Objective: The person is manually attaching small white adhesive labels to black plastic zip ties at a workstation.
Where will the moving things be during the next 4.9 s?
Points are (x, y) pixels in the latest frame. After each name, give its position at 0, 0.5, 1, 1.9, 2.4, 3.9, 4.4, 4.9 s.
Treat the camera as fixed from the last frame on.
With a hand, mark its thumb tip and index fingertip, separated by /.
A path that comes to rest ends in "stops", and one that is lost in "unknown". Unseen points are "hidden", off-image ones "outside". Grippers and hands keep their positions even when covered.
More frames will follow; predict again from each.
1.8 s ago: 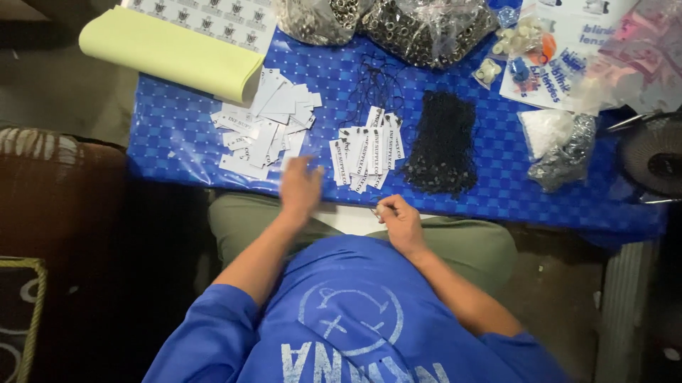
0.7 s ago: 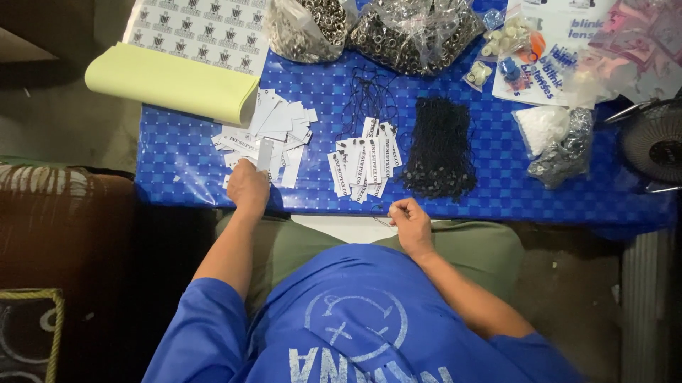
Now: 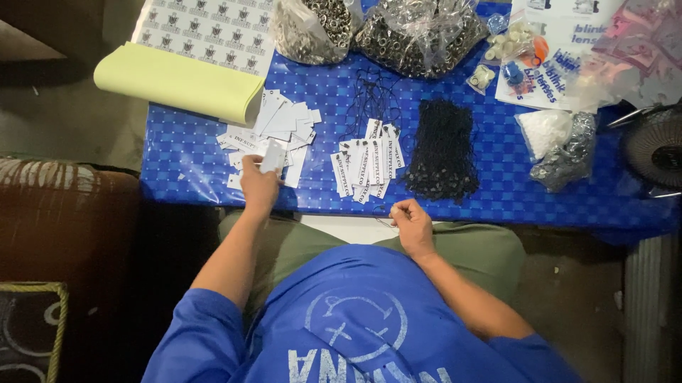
white printed hang tag: (273, 159) (352, 184) (354, 212) (363, 201) (352, 224) (355, 223) (357, 220) (381, 195)
black string tie: (386, 220) (374, 187) (365, 197) (373, 190) (360, 198) (359, 197) (353, 200) (348, 187)
left hand: (277, 173)/(263, 163) (345, 190)/(347, 176) (362, 203)/(363, 193) (360, 214)/(366, 190) (356, 202)/(358, 204) (354, 197)/(355, 203) (346, 194)/(350, 201) (321, 181)/(322, 182)
right hand: (394, 208)/(393, 211) (377, 187)/(377, 187) (366, 194)/(368, 199) (374, 192)/(377, 197) (361, 205)/(364, 209) (359, 208)/(361, 205) (352, 221)/(354, 200) (380, 201)/(378, 188)

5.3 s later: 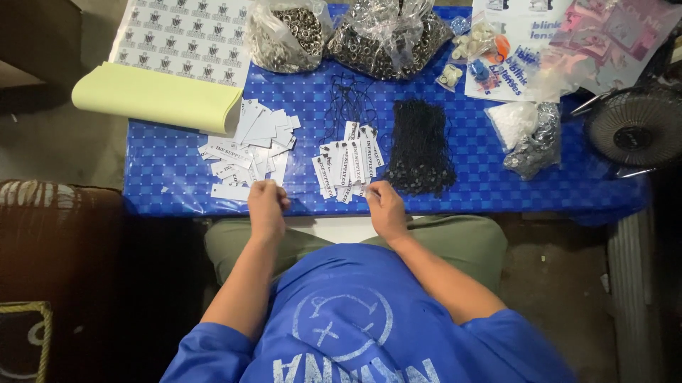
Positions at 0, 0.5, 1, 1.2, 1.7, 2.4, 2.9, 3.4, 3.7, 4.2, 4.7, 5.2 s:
white printed hang tag: (361, 190) (355, 207) (350, 205) (349, 214) (375, 208) (353, 83) (347, 146) stops
black string tie: (323, 194) (345, 207) (335, 214) (332, 214) (340, 216) (338, 83) (349, 102) stops
left hand: (273, 183)/(273, 185) (348, 210)/(347, 206) (333, 211)/(337, 213) (332, 211)/(335, 214) (331, 214)/(333, 212) (309, 205)/(306, 200) (313, 208)/(309, 202) (311, 206)/(308, 201) (311, 207)/(307, 202) (323, 204)/(313, 185) (373, 179)/(375, 161) (384, 158)/(380, 156)
right hand: (371, 194)/(369, 191) (365, 197)/(358, 203) (359, 202)/(355, 187) (361, 212)/(358, 205) (384, 204)/(381, 199) (368, 102)/(367, 83) (360, 171)/(360, 150) (363, 205)/(358, 196) (365, 207)/(359, 196) (374, 196)/(368, 191) (370, 224)/(365, 209) (375, 220)/(369, 217)

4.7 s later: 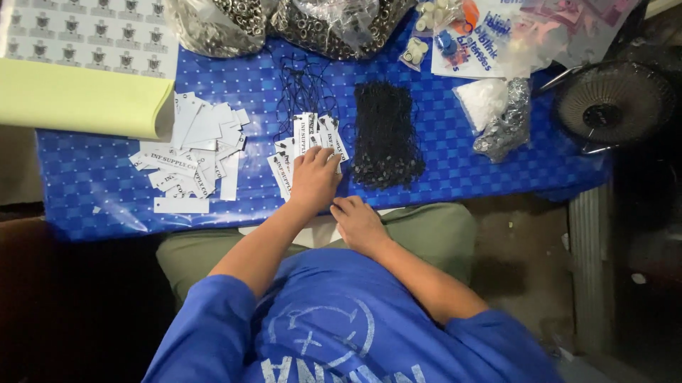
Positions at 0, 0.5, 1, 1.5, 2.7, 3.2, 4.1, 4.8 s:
black string tie: hidden hidden hidden hidden hidden (359, 154) (376, 177) (341, 195)
left hand: (337, 177)/(338, 157) (348, 150)/(344, 148) (346, 139)/(341, 143) (336, 158)/(339, 165) (320, 206)/(308, 178) (321, 207)/(309, 177) (341, 193)/(344, 191) (303, 198)/(307, 189)
right hand: (338, 224)/(332, 209) (342, 223)/(336, 219) (340, 224)/(335, 218) (339, 230)/(335, 217) (349, 142)/(349, 138) (359, 138)/(359, 141) (412, 167)/(413, 162) (380, 191)/(379, 187)

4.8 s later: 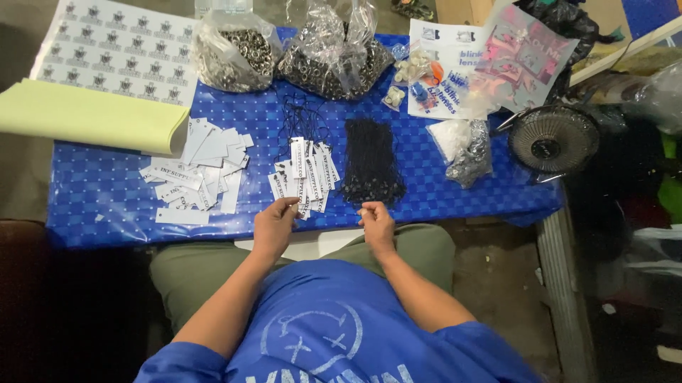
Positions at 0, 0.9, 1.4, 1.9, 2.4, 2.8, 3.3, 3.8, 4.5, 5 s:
white printed hang tag: hidden hidden hidden hidden hidden (174, 174) (179, 180) (181, 175) (182, 188) (286, 199)
black string tie: (329, 211) (329, 229) (325, 237) (329, 235) stops
left hand: (295, 209)/(299, 202) (317, 228)/(323, 218) (321, 235)/(328, 219) (322, 236)/(323, 228) (262, 207)/(250, 194) (217, 199)/(182, 182) (210, 195)/(191, 194) (201, 192)/(190, 201) (189, 204)/(187, 202) (290, 211)/(285, 208)
right hand: (364, 211)/(363, 207) (344, 217)/(340, 212) (323, 241)/(322, 238) (330, 232)/(329, 234) (338, 225)/(339, 224) stops

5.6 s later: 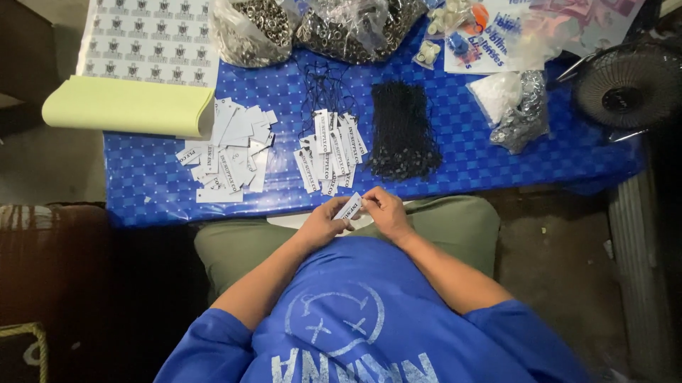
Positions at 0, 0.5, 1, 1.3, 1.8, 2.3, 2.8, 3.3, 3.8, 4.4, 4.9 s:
white printed hang tag: (347, 210) (346, 207) (347, 213) (342, 219) (338, 226) (338, 228) (335, 230) stops
black string tie: (363, 205) (360, 203) (356, 208) (351, 208) (351, 208) (349, 209) stops
left hand: (348, 225)/(353, 200) (341, 217)/(350, 196) (343, 208)/(353, 208) (345, 212)/(347, 210) (344, 207)/(346, 206) (343, 206)/(344, 212) stops
right hand: (363, 199)/(363, 200) (360, 199)/(363, 202) (353, 208)/(357, 212) (347, 210)/(351, 214) (347, 208)/(354, 213) (347, 210)/(350, 215) stops

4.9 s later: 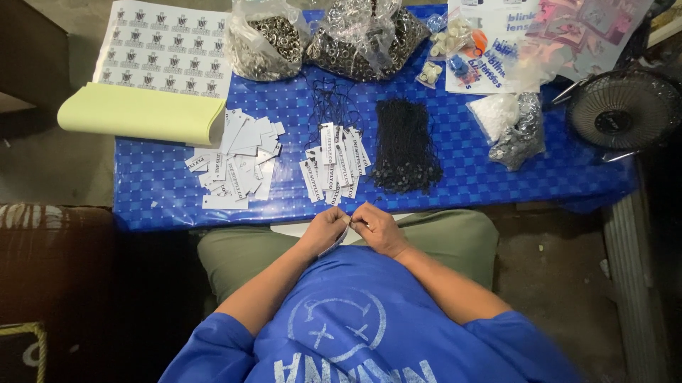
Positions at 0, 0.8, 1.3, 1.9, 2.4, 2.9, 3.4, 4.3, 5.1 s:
right hand: (350, 221)/(352, 224) (351, 221)/(352, 222) (351, 221)/(347, 211) (352, 221)/(347, 214) (351, 222)/(348, 216) (355, 220)/(354, 216) (355, 219)/(353, 217) (359, 218)/(355, 216) (357, 218)/(357, 212)

